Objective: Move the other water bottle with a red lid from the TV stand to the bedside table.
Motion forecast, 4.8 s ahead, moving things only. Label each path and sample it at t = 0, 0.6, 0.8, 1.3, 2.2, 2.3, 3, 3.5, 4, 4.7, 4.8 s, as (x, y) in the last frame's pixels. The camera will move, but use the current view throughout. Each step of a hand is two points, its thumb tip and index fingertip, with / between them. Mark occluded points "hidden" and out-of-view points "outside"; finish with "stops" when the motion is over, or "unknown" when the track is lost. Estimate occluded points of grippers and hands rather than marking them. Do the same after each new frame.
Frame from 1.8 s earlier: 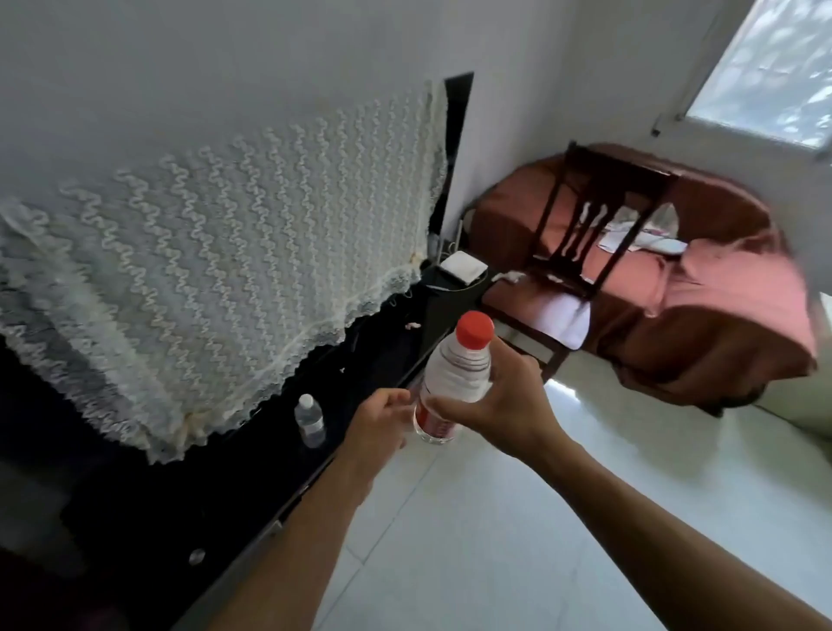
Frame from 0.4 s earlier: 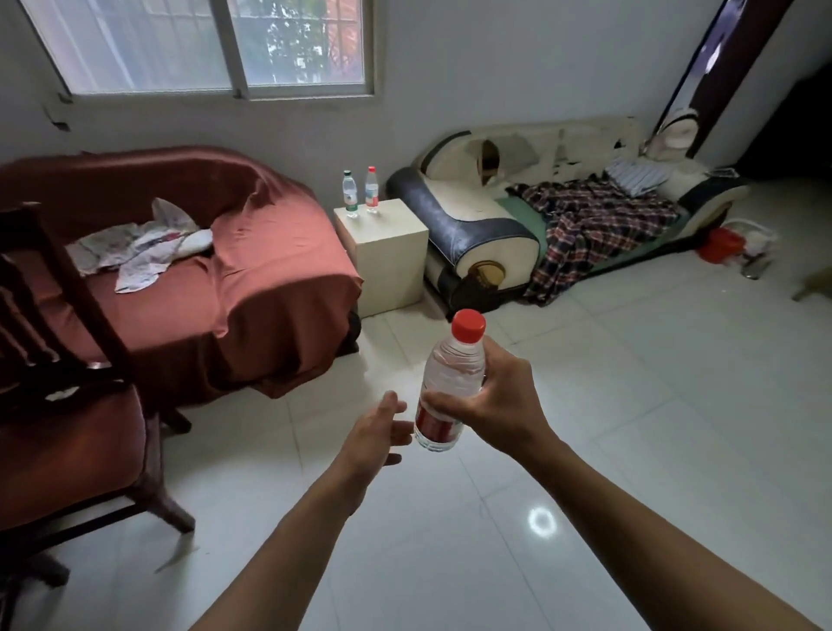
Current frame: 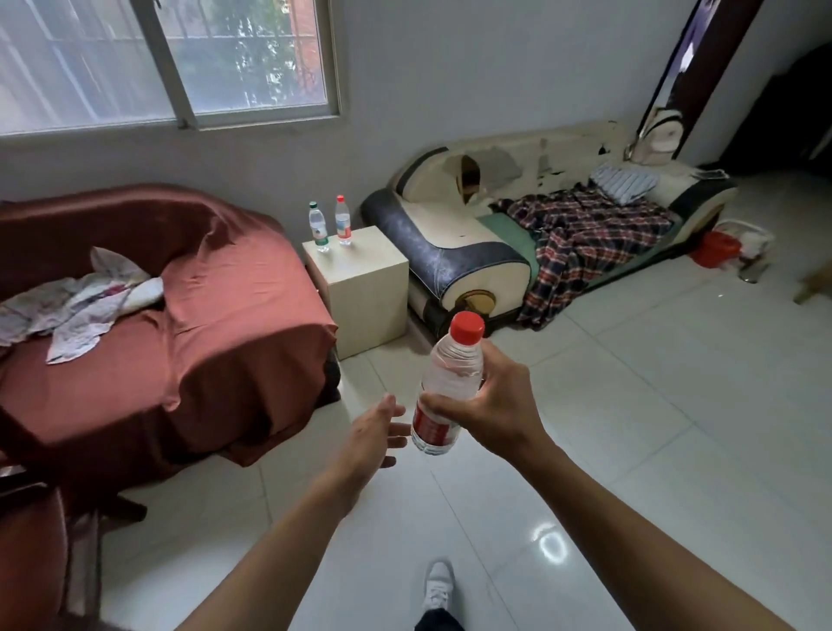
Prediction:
clear water bottle with red cap and red label: (449, 385) (454, 227) (440, 201) (422, 167) (398, 150) (392, 152) (374, 192) (366, 213) stops
left hand: (387, 394)/(410, 410) (410, 243)/(426, 261) (404, 217)/(417, 234) (394, 182)/(406, 197) (371, 163)/(382, 172) (362, 164)/(374, 174) (347, 195)/(355, 201) (347, 220)/(355, 224) (342, 221)/(350, 225) (331, 185)/(340, 189) (329, 177)/(337, 181)
right hand: (422, 394)/(447, 354) (440, 224)/(453, 207) (426, 198)/(438, 184) (410, 162)/(420, 154) (391, 144)/(396, 141) (384, 147)/(390, 144) (369, 192)/(370, 184) (361, 213)/(362, 205) (359, 215)/(360, 206) (358, 182)/(361, 187) (356, 171)/(358, 176)

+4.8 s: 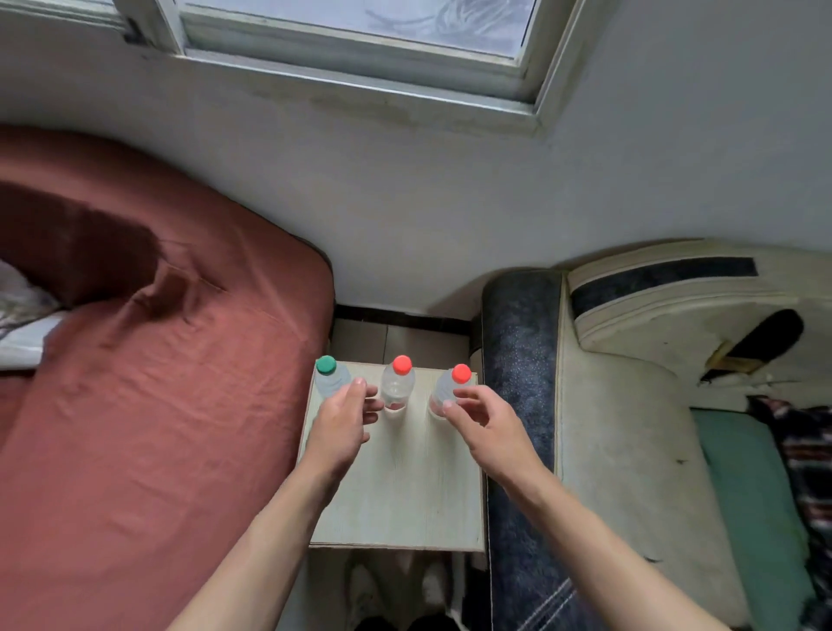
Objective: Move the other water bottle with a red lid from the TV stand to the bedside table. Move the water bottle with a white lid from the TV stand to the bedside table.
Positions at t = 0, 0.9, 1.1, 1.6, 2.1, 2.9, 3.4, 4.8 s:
right hand: (442, 402)/(450, 391) outside outside unknown

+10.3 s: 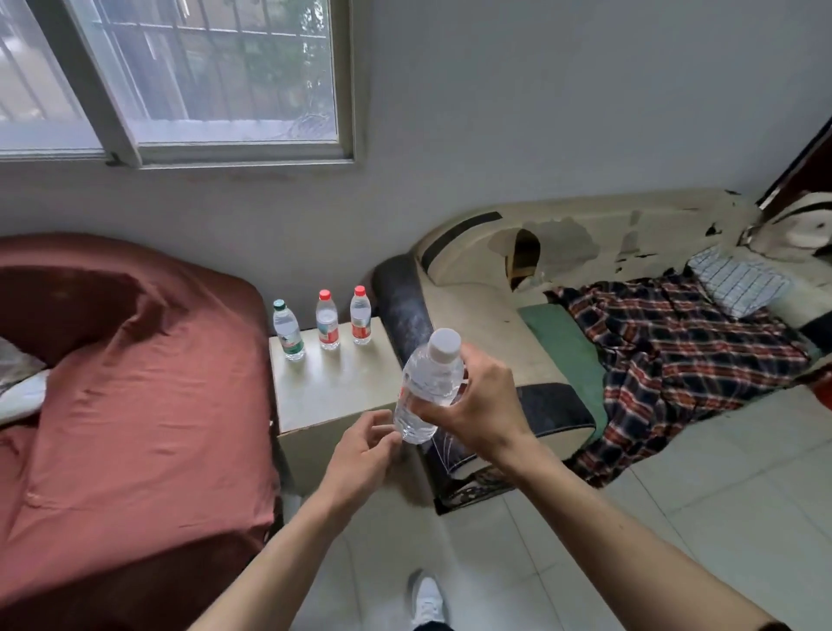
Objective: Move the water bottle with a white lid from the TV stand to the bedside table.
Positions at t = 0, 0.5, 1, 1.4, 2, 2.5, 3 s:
clear water bottle with white cap: (429, 386) (392, 289) (339, 257) (338, 246) (341, 286) (340, 328) (336, 330)
left hand: (397, 436)/(403, 420) (375, 338)/(370, 326) (332, 301)/(328, 293) (330, 287)/(328, 275) (337, 309)/(334, 312) (334, 348)/(332, 347) (326, 354)/(322, 354)
right hand: (404, 395)/(434, 361) (375, 294)/(389, 275) (324, 260)/(338, 247) (325, 249)/(337, 237) (334, 294)/(339, 281) (333, 338)/(339, 323) (331, 341)/(335, 323)

